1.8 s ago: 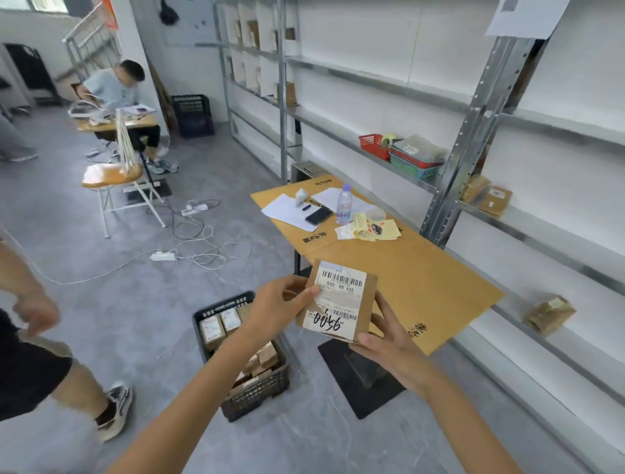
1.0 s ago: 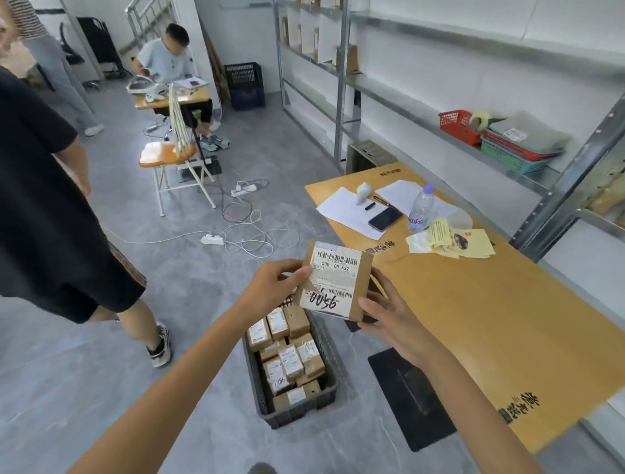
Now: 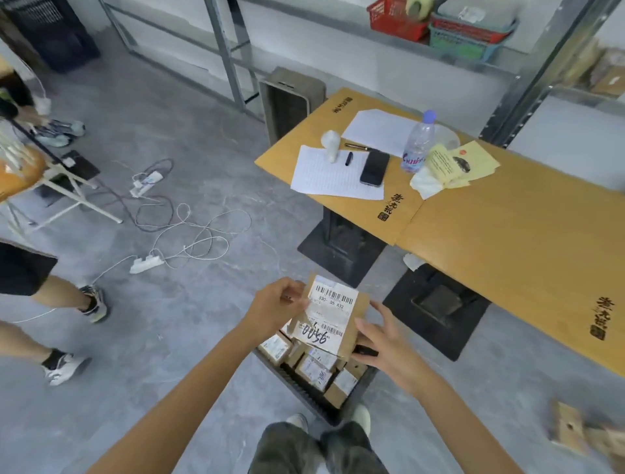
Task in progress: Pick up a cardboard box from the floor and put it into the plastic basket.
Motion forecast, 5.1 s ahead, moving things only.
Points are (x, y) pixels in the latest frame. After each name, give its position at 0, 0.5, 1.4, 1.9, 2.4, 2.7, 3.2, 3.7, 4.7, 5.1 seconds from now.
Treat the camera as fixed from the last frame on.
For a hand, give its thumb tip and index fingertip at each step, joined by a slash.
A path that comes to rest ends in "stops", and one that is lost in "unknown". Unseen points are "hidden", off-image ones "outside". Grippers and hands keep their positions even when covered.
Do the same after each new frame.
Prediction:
cardboard box with label marked 9500: (328, 316) (295, 332) (307, 371) (304, 367) (303, 362) (303, 362) hidden hidden hidden hidden
left hand: (307, 299)/(305, 293) (285, 317)/(286, 316) (297, 369)/(299, 359) (292, 365)/(300, 354) (296, 332)/(304, 327) (322, 282)/(333, 274) (467, 226)/(506, 217) outside outside outside
right hand: (353, 321)/(365, 299) (302, 338)/(320, 330) (314, 375)/(317, 373) (308, 377)/(313, 371) (328, 353)/(326, 347) (342, 294)/(339, 289) (510, 275)/(490, 262) outside outside outside

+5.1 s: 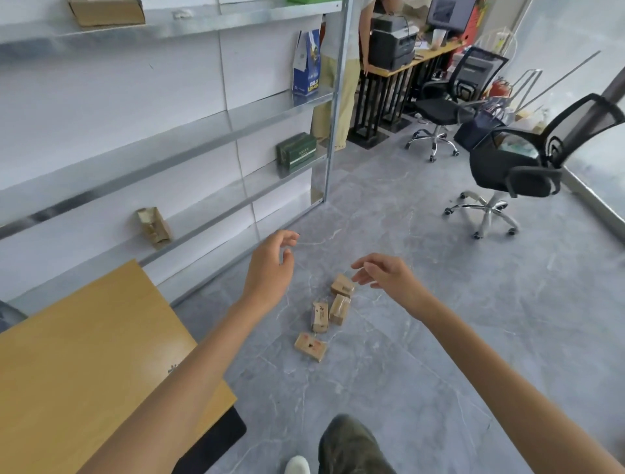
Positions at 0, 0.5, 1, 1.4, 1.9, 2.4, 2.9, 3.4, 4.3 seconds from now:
cardboard box with purple stripe: (320, 317) (320, 317) (320, 317) (320, 317) (310, 291) (286, 161) (269, 30) (258, 41) (239, 70)
left hand: (285, 249)/(298, 236) (319, 210)/(327, 204) (315, 249)/(319, 245) (310, 304)/(308, 301) (305, 297)/(305, 292) (273, 171)/(275, 167) (260, 43)/(249, 44) (270, 51)/(245, 31) (267, 81)/(232, 78)
right hand: (366, 266)/(354, 270) (368, 225)/(360, 229) (346, 264)/(338, 266) (330, 309)/(330, 313) (320, 296)/(317, 292) (295, 170)/(298, 158) (287, 43)/(285, 33) (278, 35)/(277, 38) (274, 60)/(259, 58)

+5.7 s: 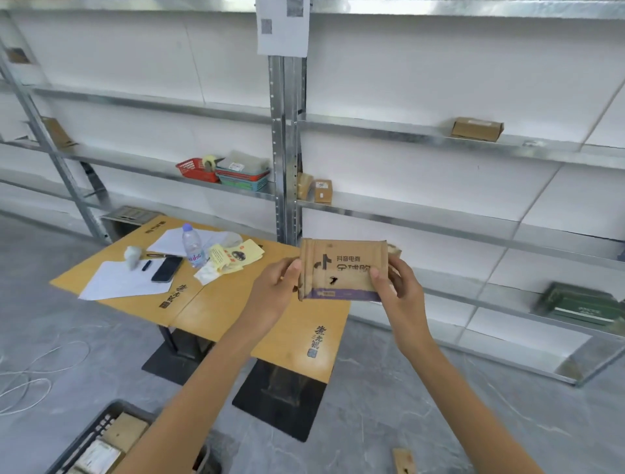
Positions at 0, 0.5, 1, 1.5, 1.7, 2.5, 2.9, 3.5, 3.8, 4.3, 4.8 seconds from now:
cardboard box with purple stripe: (344, 270) (218, 323) outside (47, 365) (69, 374) outside outside outside outside hidden hidden
left hand: (297, 261)/(310, 266) (186, 308)/(200, 302) outside/(5, 360) (41, 352)/(55, 351) (60, 364)/(71, 364) outside outside outside (135, 450)/(143, 445) (120, 279)/(133, 272) (137, 287)/(157, 274)
right hand: (372, 268)/(375, 253) (259, 315)/(275, 295) (56, 389)/(95, 363) (88, 371)/(121, 352) (93, 383)/(132, 361) outside outside outside (155, 448)/(151, 451) (137, 282)/(143, 286) (156, 308)/(164, 311)

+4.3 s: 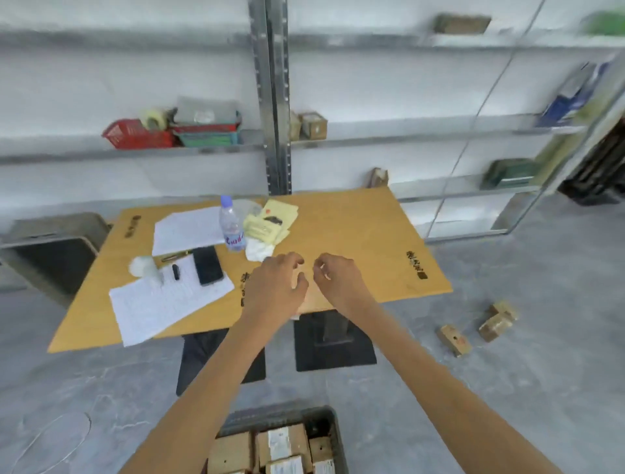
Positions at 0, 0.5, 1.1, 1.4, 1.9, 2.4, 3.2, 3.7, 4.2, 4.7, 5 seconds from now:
cardboard box with red print and torn label: (454, 340) (454, 340) (454, 340) (454, 340) (454, 340) (454, 340) (469, 322) (569, 205) (624, 117) (619, 109) outside
left hand: (303, 271)/(304, 258) (515, 231)/(512, 211) outside outside (596, 218)/(592, 213) (504, 259)/(503, 256) (460, 316)/(457, 313) (544, 196)/(548, 195) (612, 88)/(596, 112) (607, 103)/(590, 103) outside/(620, 118)
right hand: (316, 267)/(315, 271) (573, 238)/(555, 243) outside outside outside (544, 293)/(539, 291) (485, 336)/(482, 331) (602, 217)/(589, 214) outside outside outside

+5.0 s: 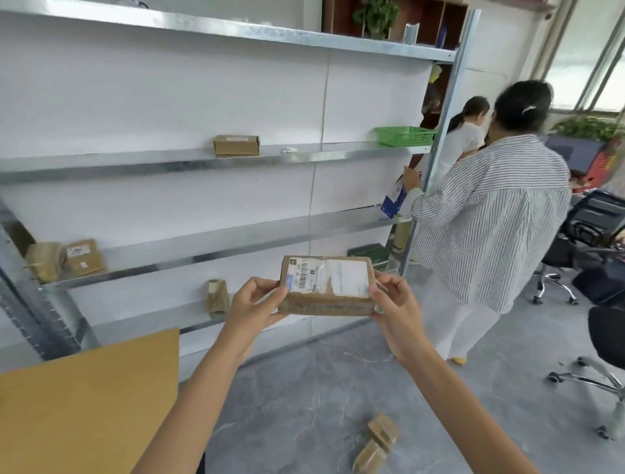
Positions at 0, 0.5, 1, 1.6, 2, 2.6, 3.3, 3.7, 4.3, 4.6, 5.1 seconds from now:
cardboard box with red print and torn label: (327, 285) (302, 399) outside hidden hidden hidden outside outside outside stops
left hand: (286, 288)/(280, 292) (237, 439)/(223, 439) unknown
right hand: (367, 287)/(377, 283) (360, 409)/(365, 377) outside unknown

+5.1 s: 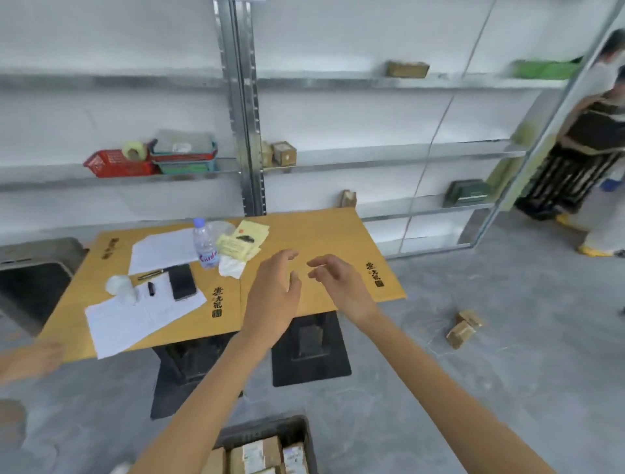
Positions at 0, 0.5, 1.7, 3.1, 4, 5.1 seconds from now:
taped cardboard box with handwritten Chinese characters: (460, 334) (460, 334) (460, 334) (460, 334) (485, 252) (498, 112)
left hand: (296, 270)/(299, 247) (494, 259)/(497, 236) (561, 211)/(564, 201) (462, 294)/(461, 295) (475, 250)/(475, 246) (513, 114)/(494, 116)
right hand: (320, 272)/(306, 268) (549, 275)/(534, 271) outside/(619, 244) (494, 299)/(488, 300) (502, 240)/(504, 241) (534, 100)/(530, 90)

